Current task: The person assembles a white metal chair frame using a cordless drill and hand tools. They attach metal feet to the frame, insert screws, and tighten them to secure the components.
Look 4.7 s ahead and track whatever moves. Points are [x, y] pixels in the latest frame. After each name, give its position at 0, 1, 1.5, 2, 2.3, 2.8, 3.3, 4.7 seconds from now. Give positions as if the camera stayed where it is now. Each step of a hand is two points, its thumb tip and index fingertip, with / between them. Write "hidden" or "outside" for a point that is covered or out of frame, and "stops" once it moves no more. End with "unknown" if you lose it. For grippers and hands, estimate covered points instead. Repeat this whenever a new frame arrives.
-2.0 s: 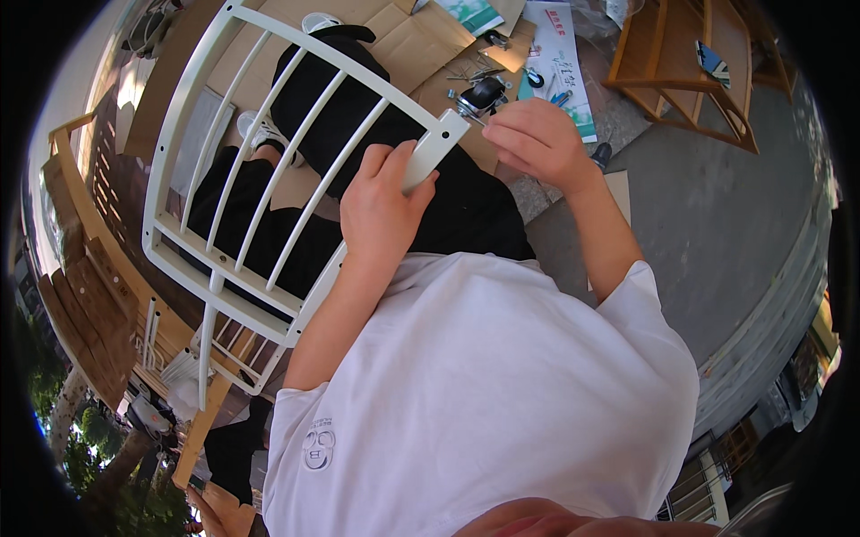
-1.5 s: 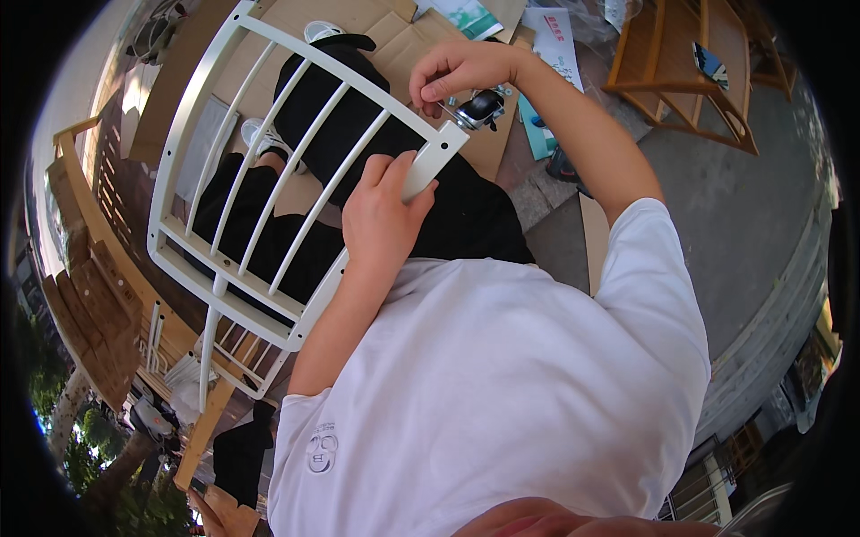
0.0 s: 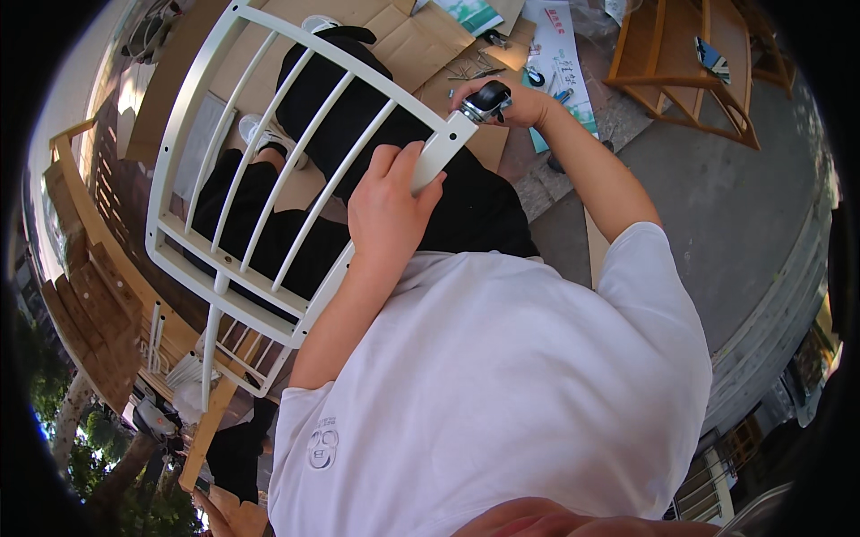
small flat metal wrench: hidden [450, 104] [477, 143] [461, 122] [448, 107] [479, 133] [480, 135] [487, 132]
right hand: [465, 117]/[454, 111] [429, 94]/[427, 106] [485, 157]/[480, 150] [463, 123]/[458, 113] [429, 99]/[427, 104] [481, 146]/[457, 125] [462, 142]/[452, 134] [491, 141]/[484, 157]

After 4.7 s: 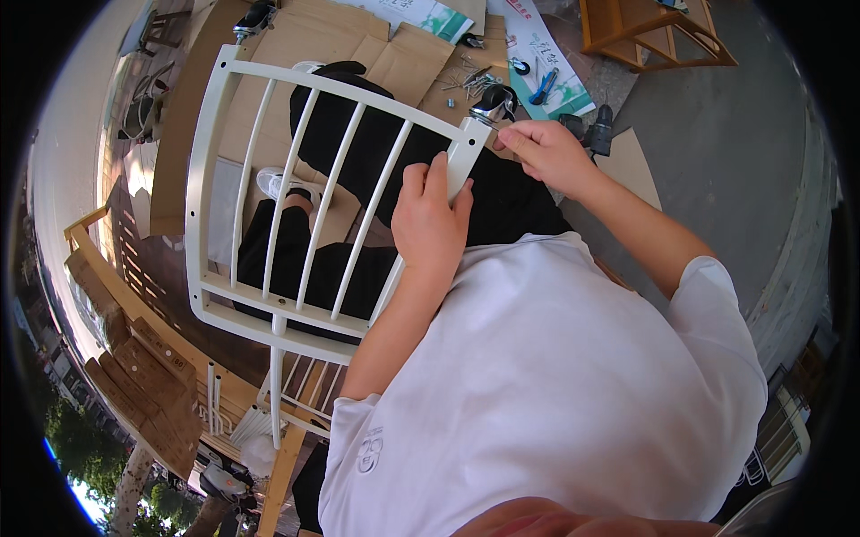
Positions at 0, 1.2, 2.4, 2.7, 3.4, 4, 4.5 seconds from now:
white metal chair frame with casters: [327, 196] [329, 196] [326, 201] [339, 218] [338, 234] [344, 214] [329, 222]
small flat metal wrench: [496, 128] [490, 135] [535, 68] [521, 94] [486, 128] [413, 30] [321, 46]
left hand: [467, 185]/[444, 158] [461, 188]/[440, 160] [466, 188]/[444, 161] [476, 228]/[454, 196] [210, 172]/[223, 201] [233, 154]/[243, 193] [242, 160]/[247, 201]
right hand: [502, 134]/[499, 151] [504, 149]/[501, 137] [552, 80]/[536, 84] [535, 101]/[516, 109] [503, 135]/[494, 142] [441, 32]/[432, 24] [332, 44]/[323, 37]

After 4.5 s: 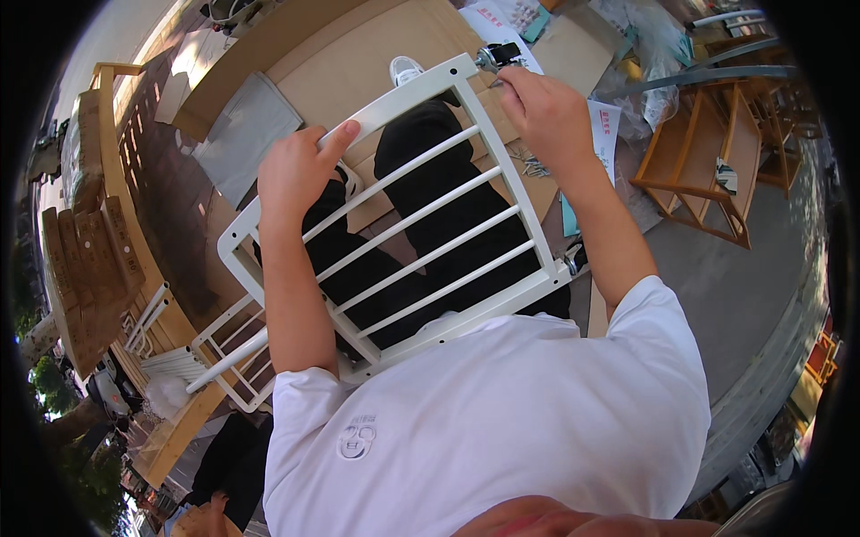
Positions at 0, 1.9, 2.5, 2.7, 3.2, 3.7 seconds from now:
small flat metal wrench: [496, 83] hidden hidden [475, 45] [491, 54] [509, 65]
right hand: [506, 89]/[503, 78] [469, 77]/[461, 73] [490, 48]/[484, 41] [467, 30]/[455, 32] [475, 89]/[473, 89] [526, 73]/[534, 84]

